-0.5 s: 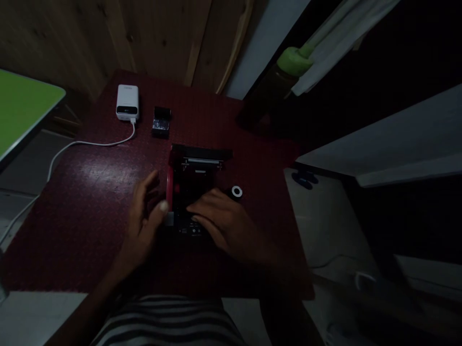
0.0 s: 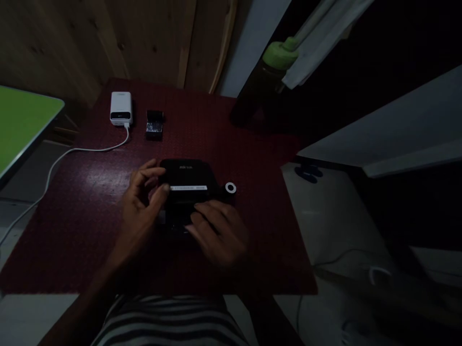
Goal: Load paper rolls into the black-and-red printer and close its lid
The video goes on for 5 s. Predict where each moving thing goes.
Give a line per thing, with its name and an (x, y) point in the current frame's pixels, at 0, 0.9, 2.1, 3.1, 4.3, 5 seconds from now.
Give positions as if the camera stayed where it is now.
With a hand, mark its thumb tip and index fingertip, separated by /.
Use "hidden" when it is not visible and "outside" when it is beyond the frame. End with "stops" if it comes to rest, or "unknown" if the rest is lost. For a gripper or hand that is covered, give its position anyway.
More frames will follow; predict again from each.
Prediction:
black paper roll with white ends: hidden hidden hidden (192, 195) (235, 217) (235, 217)
black paper roll with white ends: (229, 190) (229, 190) (229, 190) hidden (237, 185) (182, 194)
left hand: (169, 183)/(163, 174) (165, 212)/(160, 186) (162, 210)/(159, 185) (166, 215)/(160, 184) stops
right hand: (188, 219)/(188, 219) (218, 229)/(223, 209) (209, 236)/(213, 217) (190, 198)/(183, 193) (236, 193)/(232, 179) (191, 192)/(180, 197)

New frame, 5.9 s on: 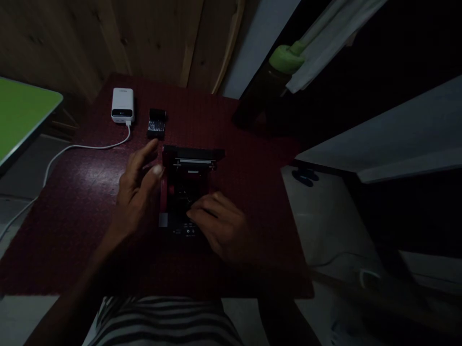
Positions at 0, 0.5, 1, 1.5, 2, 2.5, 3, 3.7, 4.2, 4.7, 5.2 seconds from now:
black paper roll with white ends: (237, 222) (237, 222) (237, 222) (237, 222) (237, 222) (237, 222) (237, 222) (237, 222) (237, 222) (237, 217) (184, 196)
black paper roll with white ends: hidden hidden hidden hidden hidden hidden (182, 189) (238, 186) (232, 191) stops
left hand: (161, 166)/(161, 147) (171, 198)/(160, 177) (169, 198)/(163, 180) (167, 210)/(162, 186) (167, 209)/(161, 185) (172, 224)/(161, 187) (173, 225)/(161, 188) (172, 221)/(159, 186) (172, 221)/(161, 186) (169, 222)/(163, 185) (171, 226)/(162, 185)
right hand: (196, 214)/(183, 218) (201, 225)/(189, 222) (201, 226)/(190, 214) (215, 236)/(229, 210) (211, 236)/(222, 210) (190, 194)/(177, 191) (186, 192)/(174, 183) (233, 190)/(236, 181) (242, 224)/(239, 209) (236, 224)/(226, 208) (190, 192)/(183, 199)

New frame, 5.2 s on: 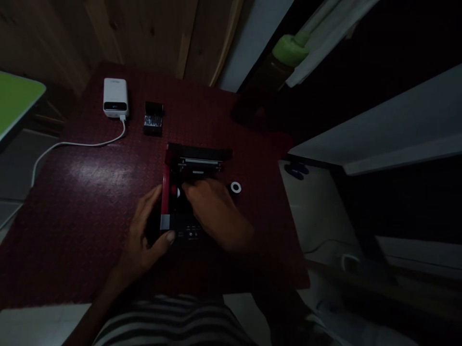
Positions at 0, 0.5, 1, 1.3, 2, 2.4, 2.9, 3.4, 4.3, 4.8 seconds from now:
black-and-red printer with hinged lid: (193, 196) (193, 196) (198, 199) (194, 203) (193, 205) (192, 205) (193, 204) (193, 199) stops
black paper roll with white ends: (186, 196) hidden hidden hidden hidden hidden hidden hidden (243, 225) (227, 230)
left hand: (175, 229)/(163, 186) (175, 228)/(165, 187) (167, 145)/(174, 153) (170, 194)/(161, 168) (168, 213)/(162, 187) (170, 213)/(164, 189) (168, 213)/(164, 189) (163, 216)/(162, 188) (163, 215)/(161, 188) (157, 169)/(159, 155)
right hand: (193, 192)/(184, 199) (197, 206)/(176, 205) (199, 215)/(194, 224) (205, 222)/(202, 229) (219, 229)/(218, 220) (217, 242)/(221, 223) (220, 239)/(222, 221) (192, 192)/(179, 193) (239, 229)/(240, 217) (225, 237)/(223, 219)

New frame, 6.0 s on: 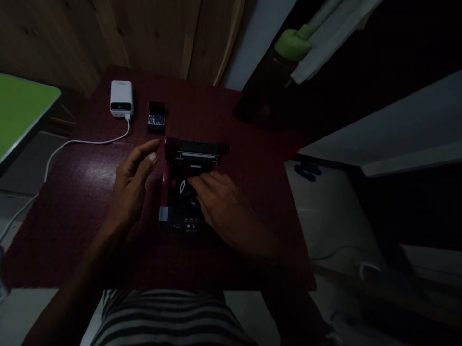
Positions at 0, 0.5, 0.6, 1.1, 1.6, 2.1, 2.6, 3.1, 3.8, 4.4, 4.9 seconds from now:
black paper roll with white ends: (191, 188) (185, 186) (185, 187) hidden hidden hidden hidden hidden hidden (188, 186) (245, 182)
left hand: (157, 153)/(161, 142) (155, 186)/(157, 177) (157, 187)/(160, 178) (157, 188)/(161, 178) (159, 126)/(177, 144) (177, 190)/(168, 171) (166, 194)/(163, 172) (169, 202)/(162, 180) (166, 205)/(163, 180) (174, 219)/(163, 182) (173, 218)/(161, 182)
right hand: (199, 193)/(185, 191) (198, 188)/(178, 185) (196, 188)/(179, 190) (199, 206)/(178, 195) (204, 218)/(191, 221) (204, 218)/(195, 214) (209, 221)/(200, 203) (228, 224)/(222, 214) (212, 197)/(195, 191) (192, 188)/(183, 185) (236, 183)/(245, 178)

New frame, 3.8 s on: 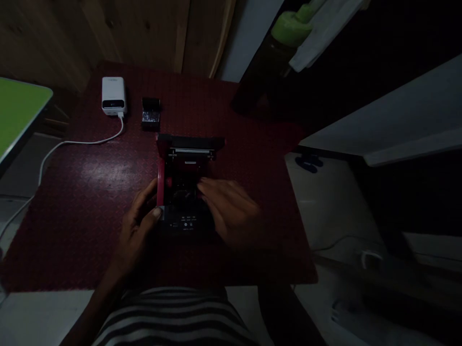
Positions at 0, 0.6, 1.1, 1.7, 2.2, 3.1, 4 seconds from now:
black paper roll with white ends: hidden hidden (227, 222) (227, 222) (267, 238) (181, 186) hidden
black paper roll with white ends: hidden (183, 184) (242, 178) (234, 183) stops
left hand: (161, 205)/(158, 179) (170, 219)/(158, 181) (169, 217)/(157, 181) (169, 216)/(157, 181) (168, 217)/(157, 181) (169, 218)/(157, 180) (160, 140)/(166, 139)
right hand: (208, 195)/(190, 189) (188, 186)/(179, 184) (234, 179)/(243, 174) (236, 226)/(231, 213) (249, 242)/(249, 228) (189, 184)/(181, 184) (192, 205)/(180, 208)

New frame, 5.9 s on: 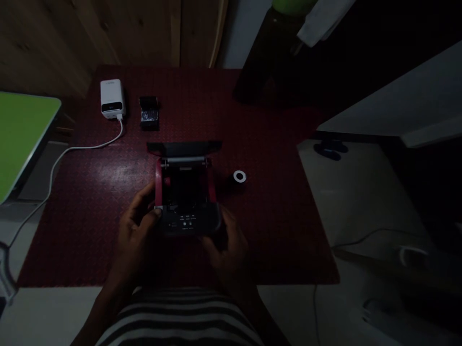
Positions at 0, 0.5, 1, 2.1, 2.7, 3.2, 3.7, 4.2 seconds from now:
black paper roll with white ends: hidden hidden (179, 179) (230, 217) (230, 217) hidden hidden hidden
black paper roll with white ends: (238, 179) (238, 179) (238, 179) (238, 179) (272, 229) (179, 181) (180, 184) hidden
left hand: (162, 204)/(157, 181) (163, 220)/(155, 183) (165, 219)/(154, 183) (163, 216)/(153, 183) (163, 217)/(154, 182) (164, 218)/(155, 183) (162, 216)/(155, 183) (142, 141)/(157, 143)
right hand: (202, 231)/(212, 205) (186, 182)/(176, 181) (185, 182)/(175, 174) (253, 203)/(251, 191) (244, 216)/(232, 204) (190, 180)/(180, 186) (193, 188)/(169, 186) (191, 210)/(180, 214)

